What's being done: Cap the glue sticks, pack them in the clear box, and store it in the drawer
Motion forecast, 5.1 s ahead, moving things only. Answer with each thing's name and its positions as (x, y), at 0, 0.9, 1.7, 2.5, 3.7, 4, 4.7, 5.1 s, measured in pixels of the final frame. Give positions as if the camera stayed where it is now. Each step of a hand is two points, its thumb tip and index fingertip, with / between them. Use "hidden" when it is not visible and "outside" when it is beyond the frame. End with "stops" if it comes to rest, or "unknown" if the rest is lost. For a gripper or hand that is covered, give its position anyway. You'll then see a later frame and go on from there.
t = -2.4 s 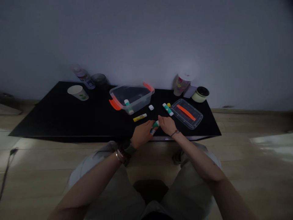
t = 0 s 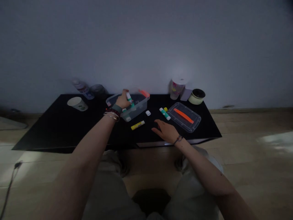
green and white glue stick: (130, 101) hidden (127, 111) stops
green and white glue stick: (165, 114) (165, 114) (164, 113) (142, 125) (144, 129) (147, 129) (147, 131) (149, 134)
white glue stick cap: (148, 113) (148, 113) (148, 113) (148, 113) (155, 115) (155, 119) (153, 124) (155, 129)
right hand: (152, 129)/(154, 122) (151, 133)/(153, 126) (164, 119)/(166, 115) (150, 120)/(152, 123) (154, 114)/(156, 113) (152, 118)/(160, 119) (151, 125)/(152, 124) (152, 124)/(157, 129)

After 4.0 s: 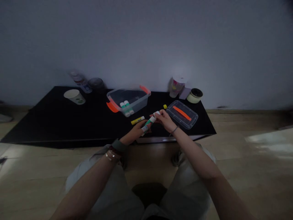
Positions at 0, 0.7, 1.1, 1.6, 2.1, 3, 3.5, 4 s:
white glue stick cap: (157, 114) (155, 119) (156, 124) hidden hidden (155, 118) (153, 114) hidden
left hand: (152, 124)/(152, 124) (152, 124)/(151, 129) (155, 127)/(152, 133) (154, 123)/(153, 119) (158, 124)/(157, 128) (155, 125)/(155, 126) (150, 120)/(150, 117) unknown
right hand: (154, 113)/(161, 114) (153, 120)/(153, 119) (154, 119)/(158, 124) (154, 113)/(157, 121) (156, 114)/(156, 118) (155, 116)/(156, 119) (158, 113)/(156, 111) (158, 115)/(158, 110)

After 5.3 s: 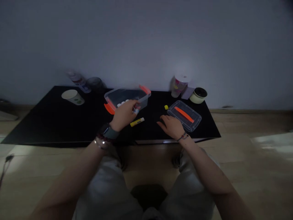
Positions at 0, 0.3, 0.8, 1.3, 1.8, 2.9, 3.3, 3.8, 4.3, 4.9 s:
yellow glue stick: (137, 122) (138, 121) (141, 119) (141, 120) (145, 122) (148, 126) (147, 128) (148, 126) (151, 128) (147, 120)
yellow glue stick cap: (166, 107) (166, 107) (166, 107) (161, 109) (154, 111) (153, 122) (153, 124) (153, 122) (156, 123) (153, 116)
left hand: (138, 108)/(140, 104) (137, 124)/(138, 119) (140, 122)/(139, 119) (143, 122)/(142, 120) (148, 124)/(147, 121) (151, 125)/(154, 129) (153, 127)/(151, 132) (150, 127)/(150, 122) (154, 126)/(155, 129) (149, 120)/(151, 119)
right hand: (158, 123)/(161, 121) (164, 128)/(166, 125) (168, 112)/(167, 107) (163, 111)/(162, 109) (155, 109)/(157, 109) (155, 117)/(156, 122) (154, 117)/(157, 126) (154, 116)/(155, 122) (155, 115)/(156, 121) (151, 115)/(152, 117)

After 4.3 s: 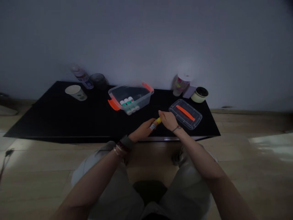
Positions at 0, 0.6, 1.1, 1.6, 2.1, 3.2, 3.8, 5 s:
yellow glue stick: (156, 123) (153, 116) (164, 108) (168, 103) (165, 123) (168, 118) stops
yellow glue stick cap: (159, 120) (157, 112) (170, 103) (175, 96) hidden (164, 114) (164, 114) hidden
clear box with orange latches: (131, 98) (131, 98) (132, 99) (142, 104) (158, 115) (159, 113) (159, 111) (157, 113)
clear lid with orange handle: (185, 114) (185, 114) (185, 114) (185, 114) (185, 114) (188, 113) (191, 107) (157, 109)
left hand: (157, 123)/(157, 125) (153, 117)/(154, 116) (128, 110)/(129, 106) (131, 116)/(133, 116) (141, 128)/(144, 128) (140, 125)/(144, 124) (142, 124)/(146, 120) (138, 111)/(139, 105)
right hand: (158, 112)/(159, 118) (155, 112)/(156, 114) (166, 103)/(167, 104) (172, 98)/(173, 92) (162, 116)/(162, 113) (186, 114)/(187, 110) (191, 108)/(193, 105) (162, 110)/(159, 106)

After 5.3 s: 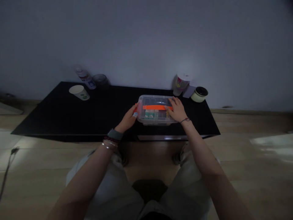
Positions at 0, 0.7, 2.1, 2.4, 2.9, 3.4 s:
left hand: (137, 112)/(139, 104) (153, 101)/(152, 93) (153, 102)/(149, 93) (153, 102)/(149, 93) (151, 99)/(149, 93) (141, 105)/(140, 106)
right hand: (165, 107)/(168, 99) (164, 106)/(168, 99) (174, 107)/(177, 102) (175, 106)/(178, 102) (175, 106)/(176, 102) (175, 106)/(175, 103)

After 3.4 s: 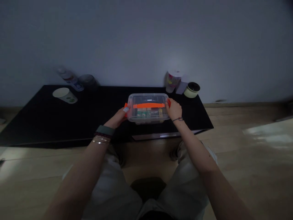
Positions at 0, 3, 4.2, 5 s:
clear box with orange latches: (148, 111) (149, 113) (151, 112) (165, 151)
clear lid with orange handle: (148, 106) (149, 106) (150, 105) (164, 146)
white drawer: (164, 136) (169, 146) (167, 157) (170, 158)
left hand: (131, 104)/(131, 105) (140, 150)/(146, 142) (143, 175)/(143, 173) (142, 176)/(144, 173)
right hand: (166, 103)/(167, 100) (163, 148)/(165, 144) (151, 110)/(153, 102) (166, 151)/(164, 144)

